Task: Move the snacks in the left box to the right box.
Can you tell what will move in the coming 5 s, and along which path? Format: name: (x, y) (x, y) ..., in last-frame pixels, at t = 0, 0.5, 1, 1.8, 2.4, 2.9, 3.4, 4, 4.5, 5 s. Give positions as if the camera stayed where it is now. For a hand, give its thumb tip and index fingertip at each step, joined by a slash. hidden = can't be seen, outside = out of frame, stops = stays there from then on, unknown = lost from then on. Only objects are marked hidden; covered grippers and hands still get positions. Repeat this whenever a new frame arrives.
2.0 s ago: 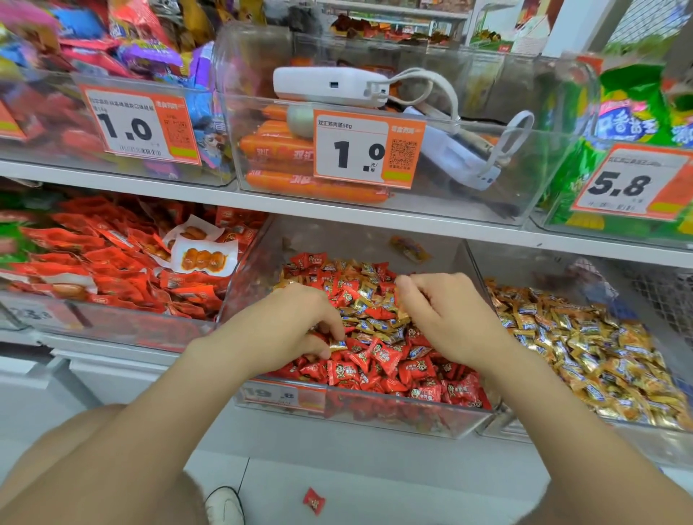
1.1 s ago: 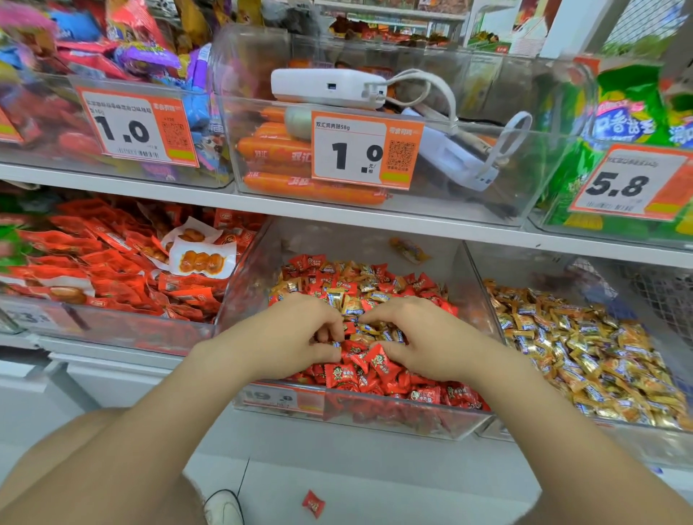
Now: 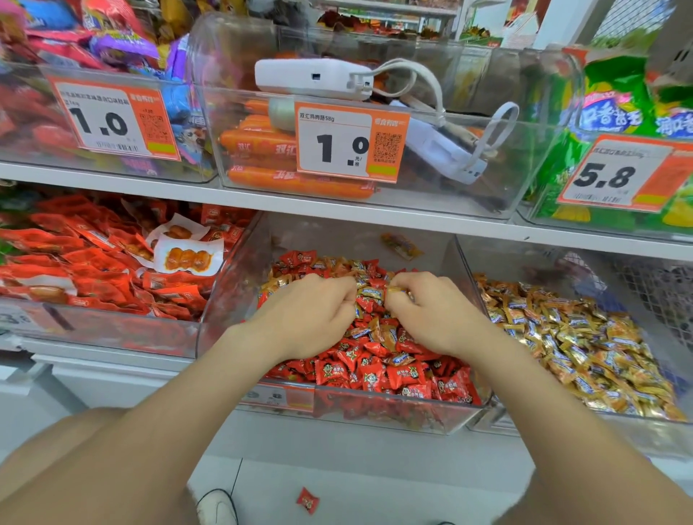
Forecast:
handful of gold-wrapped candies: (398, 293) (421, 299) (422, 304) (418, 311) (395, 289) (349, 308) (363, 288) (372, 294) (383, 293) (408, 266)
handful of gold-wrapped candies: hidden hidden (363, 310) (340, 294) (322, 296) (294, 283) (307, 309) (300, 293) (293, 289) (301, 286)
left hand: (345, 298)/(341, 310) (368, 340)/(380, 321) (368, 314)/(348, 323) (352, 298)/(355, 299) (320, 302)/(333, 279) (306, 278)/(309, 284) (318, 330)/(317, 299) (307, 303)/(312, 301) (310, 295)/(311, 298) (311, 294)/(294, 290)
right hand: (394, 293)/(398, 314) (386, 299)/(394, 314) (404, 314)/(438, 321) (379, 320)/(405, 322) (381, 292)/(377, 301) (331, 317)/(353, 298) (339, 292)/(368, 295) (370, 299)/(356, 286) (362, 287)/(359, 300) (383, 261)/(411, 285)

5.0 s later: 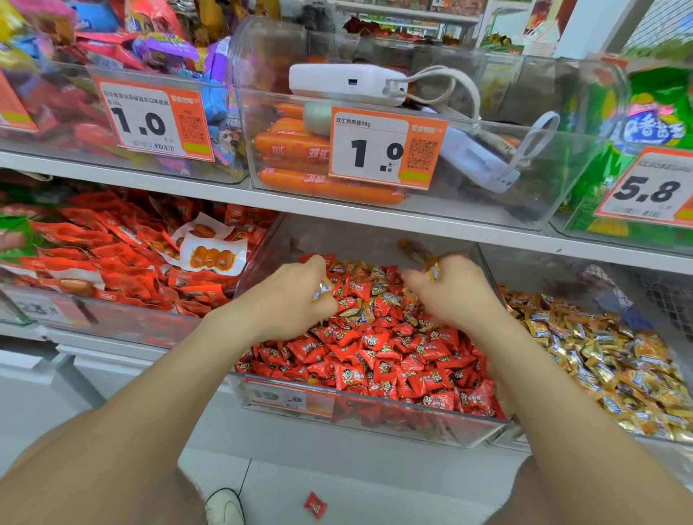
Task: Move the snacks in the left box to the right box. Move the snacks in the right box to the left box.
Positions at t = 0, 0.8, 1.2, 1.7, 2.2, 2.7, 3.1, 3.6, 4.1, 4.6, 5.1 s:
handful of gold-wrapped candies: (431, 274) (426, 298) (445, 288) (436, 316) (433, 300) (397, 282) (368, 300) (380, 289) (425, 287) (588, 317) hidden
handful of gold-wrapped candies: (323, 289) (358, 297) (356, 282) (358, 305) (350, 283) (313, 288) (317, 293) (330, 295) (353, 288) (481, 335) (608, 331)
left hand: (333, 298)/(316, 293) (360, 303)/(357, 293) (360, 285)/(358, 295) (352, 306)/(369, 298) (358, 286)/(353, 290) (334, 288)/(324, 293) (326, 303)/(321, 300) (339, 305)/(334, 300) (369, 295)/(361, 293) (495, 333)/(485, 333) (616, 335)/(604, 331)
right hand: (406, 267)/(433, 293) (408, 307)/(420, 320) (420, 287)/(427, 298) (422, 329)/(423, 322) (417, 301)/(422, 312) (371, 280)/(393, 290) (353, 306)/(363, 302) (363, 276)/(370, 286) (407, 276)/(410, 287) (563, 315)/(571, 313) (618, 339)/(605, 325)

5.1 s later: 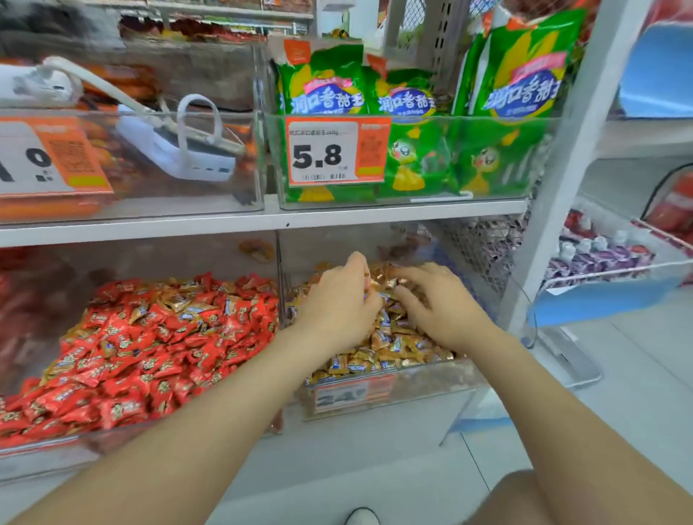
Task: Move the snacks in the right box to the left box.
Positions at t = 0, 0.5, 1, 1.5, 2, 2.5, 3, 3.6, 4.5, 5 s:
scoop of red and gold candies: hidden hidden hidden (156, 306) (146, 285) (132, 346) (158, 344) hidden hidden hidden
left hand: (376, 286)/(366, 285) (312, 315)/(303, 323) (137, 322)/(78, 309) (137, 274)/(138, 305) (135, 251)/(159, 270) (98, 378)/(128, 328) (139, 344)/(158, 316) (131, 343)/(135, 346) (125, 344)/(138, 329) (96, 335)/(132, 324)
right hand: (396, 288)/(393, 277) (337, 295)/(320, 298) (159, 324)/(164, 293) (158, 338)/(164, 291) (149, 323)/(152, 282) (171, 351)/(131, 323) (170, 342)/(153, 313) (194, 306)/(161, 324) (185, 321)/(164, 339) (173, 375)/(185, 369)

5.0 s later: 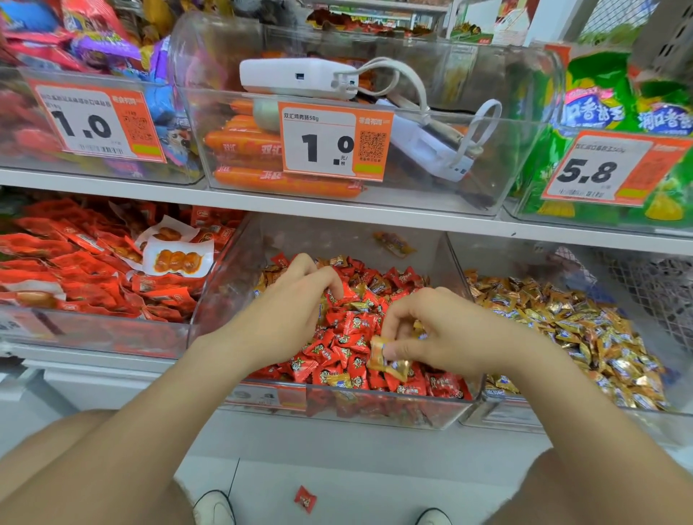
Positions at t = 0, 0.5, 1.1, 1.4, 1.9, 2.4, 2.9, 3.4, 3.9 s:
handful of gold-wrapped candies: (388, 355) (395, 304) (399, 328) (403, 307) (383, 287) (387, 279) (377, 296) (376, 297) (371, 291)
handful of gold-wrapped candies: hidden hidden (329, 339) (310, 308) (298, 320) (307, 300) (309, 289) (320, 295) (316, 276)
left hand: (310, 300)/(342, 298) (329, 313)/(351, 317) (343, 334)/(338, 336) (304, 287)/(311, 295) (319, 337)/(297, 336) (300, 298)/(280, 321) (288, 281)/(304, 285) (331, 307)/(313, 306) (332, 284)/(307, 294)
right hand: (382, 353)/(391, 350) (391, 304)/(401, 303) (365, 358)/(377, 347) (385, 312)/(397, 330) (355, 288)/(364, 300) (365, 281)/(391, 299) (341, 301)/(367, 310) (363, 302)/(366, 313) (363, 291)/(381, 307)

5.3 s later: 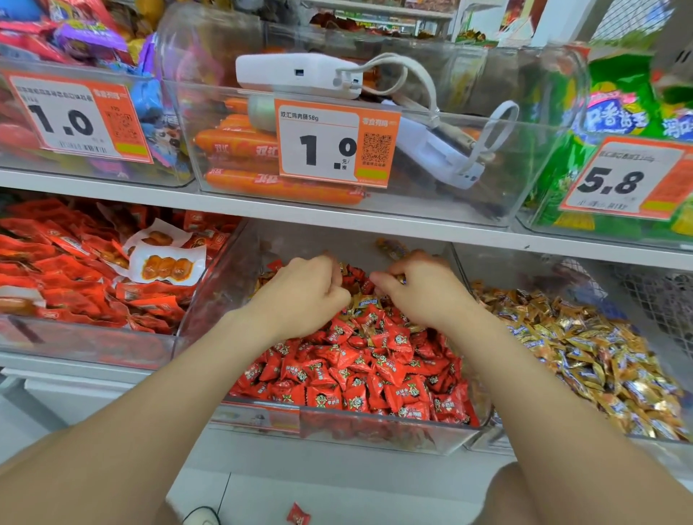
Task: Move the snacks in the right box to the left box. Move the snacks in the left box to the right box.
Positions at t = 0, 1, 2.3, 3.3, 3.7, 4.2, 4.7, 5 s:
handful of gold-wrapped candies: (396, 279) hidden (369, 304) (388, 289) (393, 289) (401, 277) (559, 316) hidden
handful of gold-wrapped candies: (338, 281) (318, 301) (326, 298) (330, 305) (340, 324) (339, 269) (430, 316) (580, 328)
left hand: (340, 291)/(334, 295) (320, 317)/(319, 297) (317, 291)/(327, 292) (336, 314)/(330, 311) (341, 335)/(353, 313) (354, 266)/(355, 269) (451, 301)/(454, 310) (602, 328)/(595, 327)
right hand: (370, 272)/(382, 296) (366, 279)/(363, 288) (347, 321)/(371, 319) (362, 300)/(378, 306) (367, 285)/(397, 301) (378, 279)/(384, 282) (538, 326)/(543, 311) (568, 358)/(555, 331)

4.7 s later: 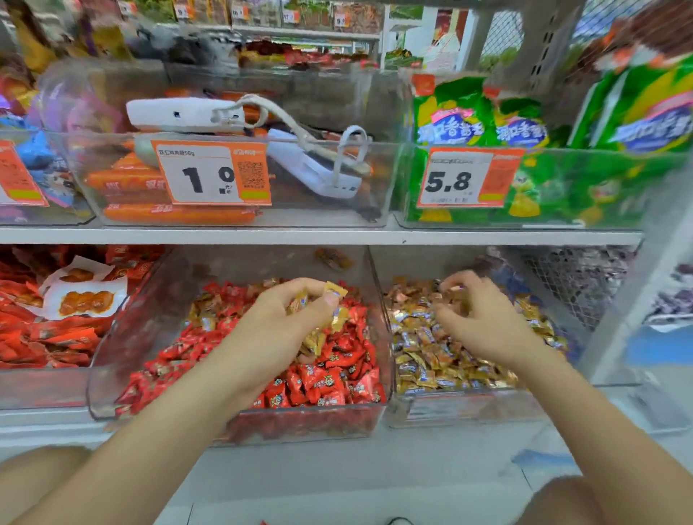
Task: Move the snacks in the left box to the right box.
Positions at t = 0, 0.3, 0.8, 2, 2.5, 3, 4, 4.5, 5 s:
handful of gold-wrapped candies: (322, 311) (445, 303) hidden hidden hidden hidden hidden hidden hidden
scoop of mostly red candies: hidden hidden hidden (251, 308) (240, 331) (254, 361) (261, 353) hidden hidden
gold-wrapped candy: hidden hidden hidden hidden hidden hidden hidden (282, 324) (304, 301)
left hand: (337, 296)/(343, 303) (461, 300)/(457, 300) (481, 325)/(469, 308) (259, 346)/(240, 321) (219, 393)/(241, 312) (247, 404)/(246, 313) (249, 392)/(247, 353) (248, 371)/(232, 354) (237, 334)/(233, 333)
right hand: (434, 307)/(439, 294) (466, 332)/(460, 310) (489, 304)/(472, 304) (265, 329)/(279, 319) (250, 368)/(230, 301) (248, 411)/(236, 329) (277, 343)/(253, 314) (287, 311)/(287, 318) (313, 285)/(296, 308)

